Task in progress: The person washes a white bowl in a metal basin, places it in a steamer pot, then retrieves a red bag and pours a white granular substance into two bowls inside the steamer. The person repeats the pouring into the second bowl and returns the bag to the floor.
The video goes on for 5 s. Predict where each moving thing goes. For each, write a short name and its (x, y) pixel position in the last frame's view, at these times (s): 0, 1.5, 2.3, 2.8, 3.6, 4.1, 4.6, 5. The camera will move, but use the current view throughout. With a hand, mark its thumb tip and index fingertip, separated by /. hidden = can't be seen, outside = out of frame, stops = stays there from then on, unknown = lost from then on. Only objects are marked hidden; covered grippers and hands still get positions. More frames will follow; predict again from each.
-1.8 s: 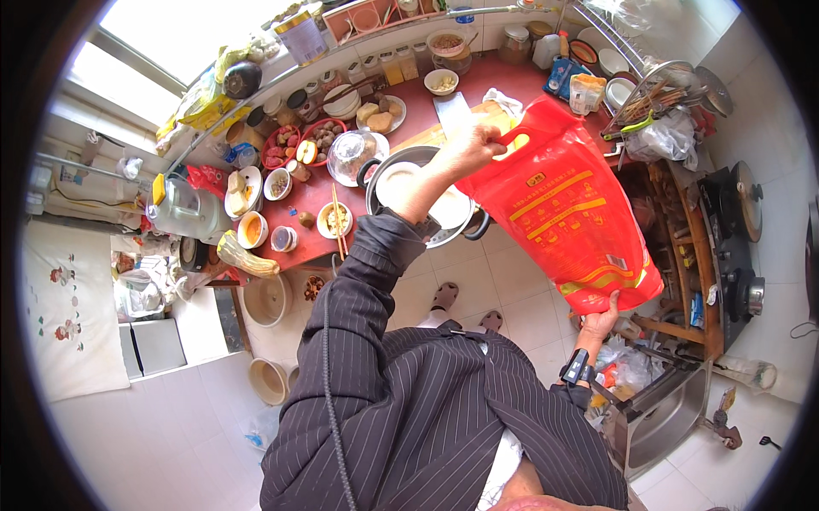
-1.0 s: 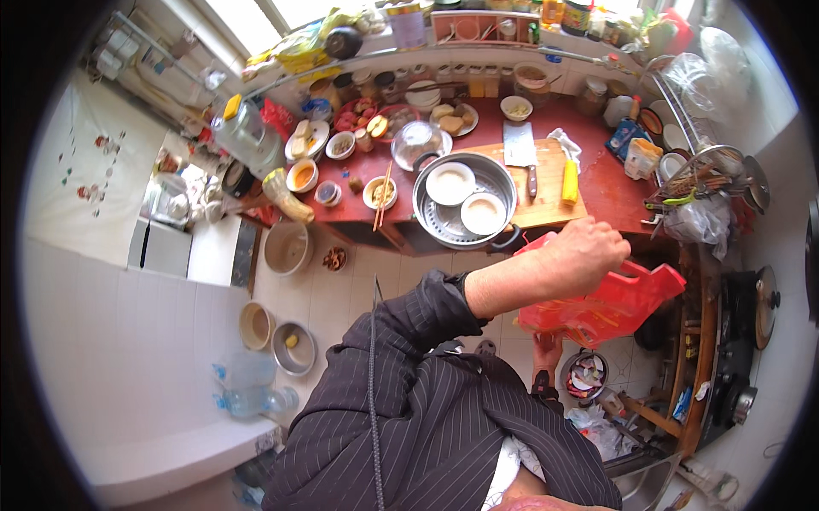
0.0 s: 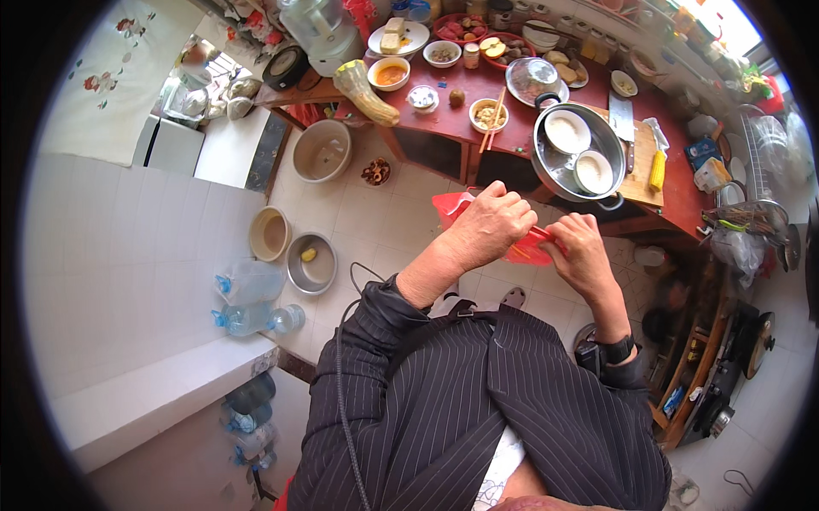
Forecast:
red rice bag: (512, 238) (396, 197) (418, 164) (387, 178) (310, 198) (332, 178) (339, 174) (323, 182)
small blue binder clip: (443, 84) (443, 84) (443, 84) (443, 84) (443, 84) (443, 84) (447, 94) (455, 97)
left hand: (519, 227)/(518, 224) (353, 197)/(357, 186) (327, 213)/(326, 205) (329, 226)/(325, 214) (294, 220)/(290, 217) (310, 203)/(311, 206) (306, 208)/(304, 213) (290, 216)/(288, 223)
right hand: (548, 244)/(552, 237) (431, 193)/(436, 188) (385, 174)/(386, 165) (367, 183)/(366, 174) (331, 178)/(329, 173) (341, 150)/(346, 144) (448, 89)/(455, 88) (453, 93)/(459, 93)

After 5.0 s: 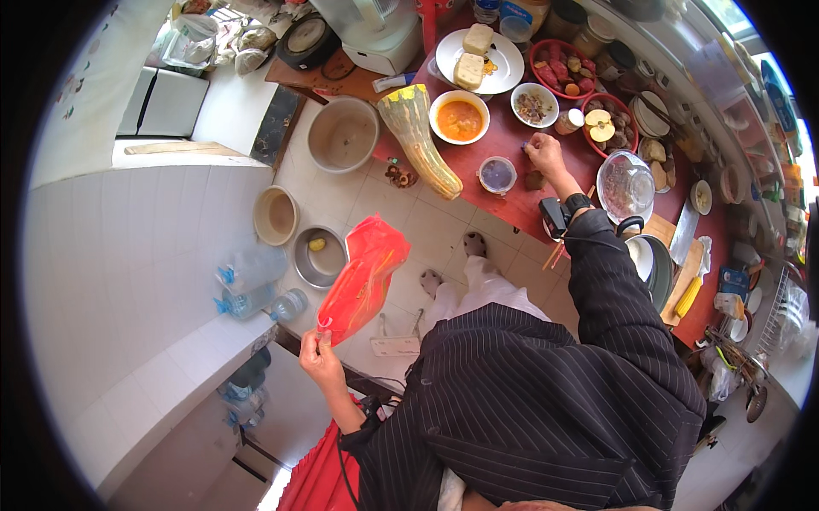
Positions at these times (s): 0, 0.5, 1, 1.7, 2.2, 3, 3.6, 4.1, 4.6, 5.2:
red rice bag: (362, 278) (372, 265) (309, 303) (290, 311) (276, 294) (225, 218) (186, 150) (167, 118) (154, 100) (155, 74)
small blue binder clip: (526, 149) (503, 142) (286, 305) (273, 316) (262, 301) (213, 227) (174, 148) (156, 117) (146, 97) (147, 74)
white door curtain with cartoon print: (79, 96) (79, 96) (79, 96) (79, 96) (79, 96) (79, 96) (79, 96) (108, 48) hidden hidden
left hand: (327, 328)/(324, 332) (335, 304)/(332, 306) (316, 303)/(313, 301) (303, 304)/(297, 302) (285, 292)/(284, 292) (218, 232)/(213, 226) (117, 157)/(113, 171) (124, 60)/(125, 55) (127, 89)/(128, 76) (123, 118)/(126, 118)
right hand: (526, 145)/(532, 146) (507, 150)/(506, 130) (299, 306)/(279, 299) (290, 314)/(280, 321) (276, 285)/(236, 270) (235, 198)/(235, 192) (190, 129)/(194, 125) (166, 109)/(169, 104) (156, 86)/(162, 81) (156, 67)/(160, 64)

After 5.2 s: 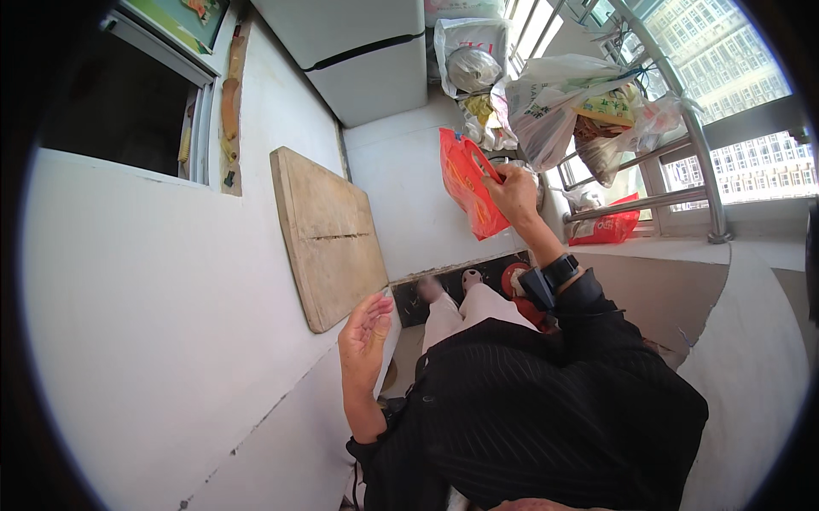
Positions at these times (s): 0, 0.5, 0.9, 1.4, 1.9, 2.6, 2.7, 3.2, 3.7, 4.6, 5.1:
red rice bag: (471, 183) (459, 117) (485, 76) (508, 64) (473, 70) (411, 83) (407, 104) (390, 276) (423, 406) outside outside
small blue binder clip: (458, 135) (466, 73) (491, 47) hidden hidden (393, 81) (387, 108) (388, 293) (426, 426) outside outside
white door curtain with cartoon print: (749, 370) (749, 370) (749, 370) (749, 370) (749, 370) (749, 370) (749, 370) outside hidden outside outside
left hand: (385, 315)/(380, 294) (347, 203)/(346, 199) (392, 128)/(391, 130) (395, 124)/(393, 127) (392, 130)/(390, 133) (367, 122)/(349, 116) (346, 134)/(338, 132) outside unknown
right hand: (488, 182)/(495, 183) (473, 103)/(478, 106) (501, 70)/(505, 76) (514, 55)/(517, 60) (488, 59)/(489, 62) (437, 66)/(441, 60) (428, 78)/(430, 71) (393, 231)/(382, 224) (402, 394)/(391, 392) outside outside

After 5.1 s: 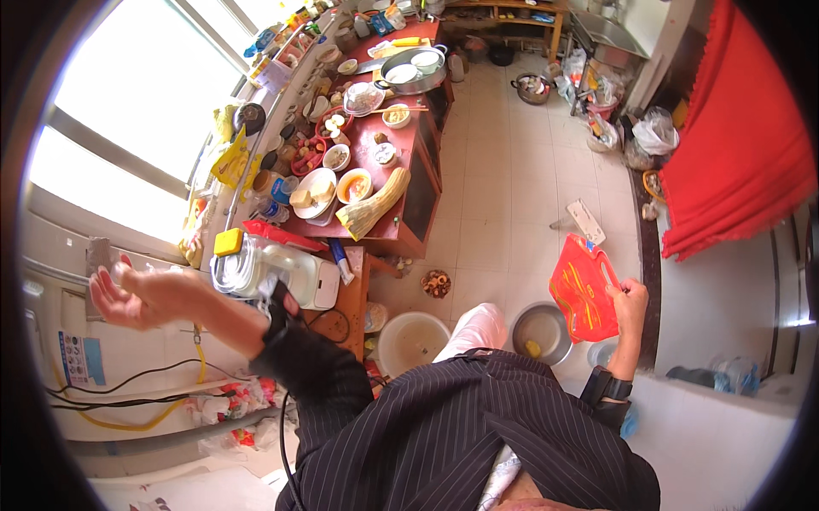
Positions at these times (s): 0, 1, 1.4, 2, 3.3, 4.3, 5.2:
red rice bag: (585, 289) (593, 120) (567, 89) (519, 51) (488, 32) (495, 28) (487, 44)
small blue binder clip: (590, 245) (590, 94) (560, 70) (519, 33) (476, 28) (478, 31) (405, 166)
left hand: (117, 261)/(95, 271) (403, 37)/(397, 38) (423, 81)/(421, 86) (427, 84)/(432, 89) (441, 51)/(432, 54) (480, 33)/(475, 30) (404, 161)/(403, 168)
right hand: (610, 289)/(619, 295) (617, 115)/(623, 118) (586, 81)/(590, 81) (540, 39)/(542, 39) (503, 20)/(506, 19) stops

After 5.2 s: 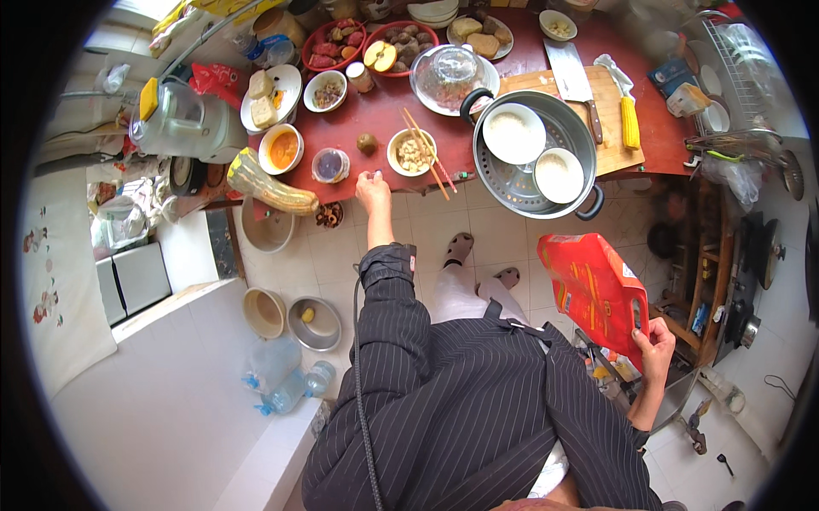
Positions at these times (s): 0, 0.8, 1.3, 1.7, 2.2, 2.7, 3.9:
red rice bag: (595, 294) (610, 295) (656, 313) (671, 324) (683, 332) (723, 351) (694, 217)
left hand: (379, 172)/(371, 173) (587, 254)/(602, 207) (648, 285)/(649, 277) (665, 292)/(674, 277) (681, 290)/(688, 289) (727, 336)/(731, 335) (597, 155)/(598, 152)
right hand: (636, 334)/(641, 337) (640, 334)/(646, 337) (678, 341)/(685, 343) (682, 337)/(687, 338) (696, 343)/(701, 342) (676, 329)/(681, 322) (717, 313)/(727, 302)

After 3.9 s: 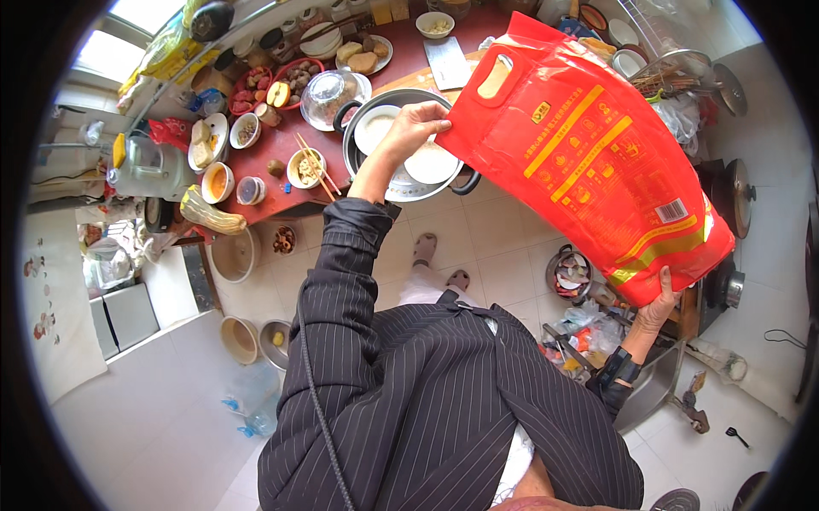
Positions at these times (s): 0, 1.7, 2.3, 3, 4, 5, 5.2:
red rice bag: (589, 160) (576, 155) (565, 151) (559, 136) (543, 106) (554, 107) (562, 119)
left hand: (451, 127)/(453, 124) (440, 147)/(443, 143) (443, 142)/(443, 137) (439, 139)/(444, 132) stops

